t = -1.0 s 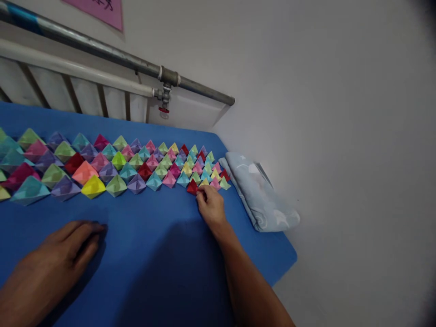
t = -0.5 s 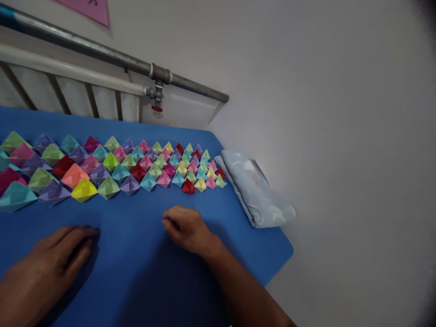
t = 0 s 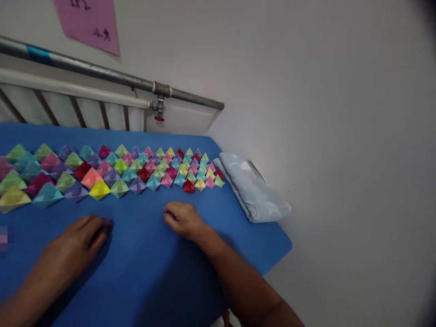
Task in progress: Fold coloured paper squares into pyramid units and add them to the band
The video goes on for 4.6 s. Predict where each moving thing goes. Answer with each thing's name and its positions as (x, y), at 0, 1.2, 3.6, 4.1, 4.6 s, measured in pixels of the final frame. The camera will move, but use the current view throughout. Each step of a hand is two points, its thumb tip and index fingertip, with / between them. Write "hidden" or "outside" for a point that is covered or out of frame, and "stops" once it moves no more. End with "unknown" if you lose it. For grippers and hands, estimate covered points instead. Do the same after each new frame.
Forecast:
left hand: (101, 230)/(106, 228) outside unknown
right hand: (162, 215)/(160, 217) (152, 219)/(150, 222) (146, 223)/(152, 221) (150, 217)/(155, 216) unknown

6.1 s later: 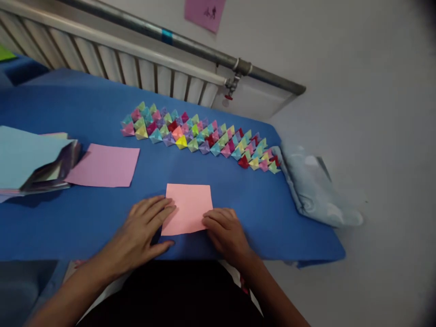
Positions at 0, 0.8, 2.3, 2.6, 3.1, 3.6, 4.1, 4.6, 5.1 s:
salmon-pink paper square: (187, 208) (192, 211) (193, 201) (192, 203) (194, 201) (192, 205) (190, 202) stops
left hand: (169, 237)/(177, 206) (169, 223)/(174, 215) (189, 220)/(197, 214) (193, 219)/(198, 213) (197, 217)/(202, 216) (194, 224)/(199, 223) (196, 220)/(194, 219) (195, 214)/(190, 215) (195, 210)/(189, 210)
right hand: (207, 224)/(200, 223) (214, 225)/(205, 219) (204, 233)/(196, 222) (208, 225)/(204, 209) (210, 225)/(207, 211) (213, 223)/(205, 220) (214, 214)/(210, 216) (213, 211)/(212, 215) (214, 210)/(213, 216)

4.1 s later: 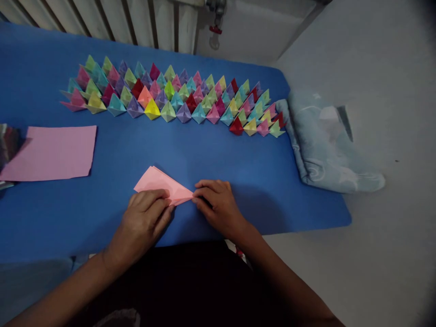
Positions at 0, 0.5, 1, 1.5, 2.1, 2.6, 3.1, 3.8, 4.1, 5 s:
salmon-pink paper square: (162, 186) (162, 184) (164, 184) (167, 187) (161, 187) (159, 189) (163, 197) (155, 221) (167, 222) (174, 206)
left hand: (172, 206)/(171, 204) (171, 198)/(167, 200) (172, 194)/(166, 194) (167, 194)/(162, 191) (159, 217)/(172, 203) (146, 216)/(165, 205) (163, 216)/(163, 209) (137, 231)/(161, 215) (156, 207)/(160, 213) (165, 223)/(169, 215)
right hand: (194, 196)/(192, 198) (194, 192)/(193, 197) (196, 191)/(195, 198) (198, 192)/(194, 196) (197, 194)/(188, 190) (188, 200)/(184, 203) (187, 210)/(176, 203) (165, 224)/(153, 203) (174, 211)/(162, 198) (191, 212)/(184, 206)

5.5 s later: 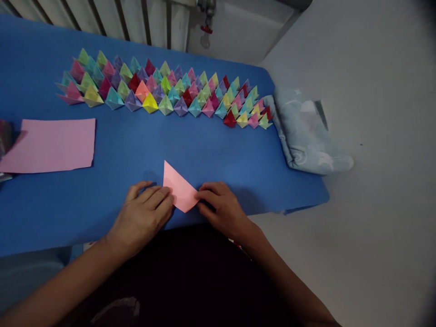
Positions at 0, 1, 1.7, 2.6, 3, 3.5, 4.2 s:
salmon-pink paper square: (179, 188) (177, 184) (176, 182) (171, 185) (176, 151) (185, 101) (188, 119)
left hand: (172, 201)/(176, 198) (171, 191)/(168, 196) (162, 202)/(184, 195) (162, 205)/(170, 200) (170, 160)/(167, 158) (178, 102)/(172, 111) (178, 111)/(174, 124)
right hand: (201, 202)/(193, 199) (199, 190)/(199, 196) (199, 201)/(187, 198) (186, 193)/(184, 196) (181, 158)/(191, 159) (185, 110)/(195, 116) (196, 119)/(195, 114)

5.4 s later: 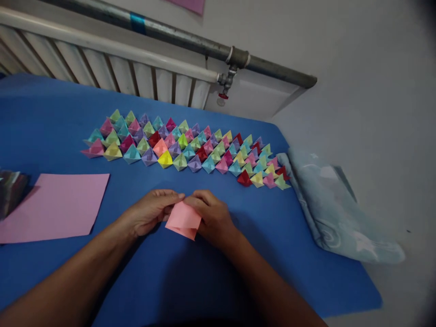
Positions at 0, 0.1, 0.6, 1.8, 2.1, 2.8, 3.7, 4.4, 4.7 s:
salmon-pink paper square: (183, 220) (181, 220) (182, 213) stops
left hand: (189, 195)/(180, 202) (188, 195)/(180, 200) (187, 192)/(181, 198) (178, 204)/(170, 209) (170, 205)/(170, 205) (178, 223)/(180, 214) (174, 212)/(172, 213) (171, 205)/(164, 210) (171, 203)/(165, 208)
right hand: (187, 212)/(178, 203) (188, 213)/(178, 203) (184, 211)/(188, 196) (195, 207)/(187, 205) (194, 209)/(186, 206) (190, 220)/(188, 213) (192, 210)/(190, 211) (195, 204)/(196, 210) (194, 204)/(196, 210)

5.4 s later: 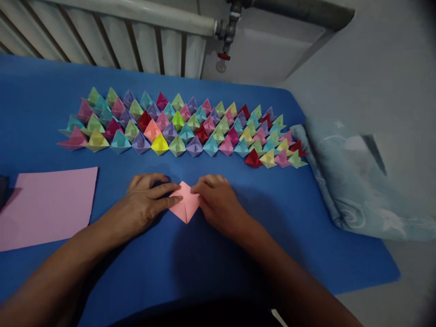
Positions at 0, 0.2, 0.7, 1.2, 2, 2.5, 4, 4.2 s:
left hand: (167, 199)/(182, 198) (169, 200)/(180, 202) (173, 208)/(178, 203) (173, 211)/(177, 202) (176, 199)/(171, 200) (176, 194)/(168, 198) (172, 205)/(183, 206) (180, 201)/(180, 202)
right hand: (202, 195)/(190, 196) (196, 202)/(184, 204) (189, 212)/(186, 204) (186, 206)/(185, 205) (184, 198)/(188, 203) (184, 195)/(186, 196) (182, 179)/(188, 174) (188, 175)/(190, 170)

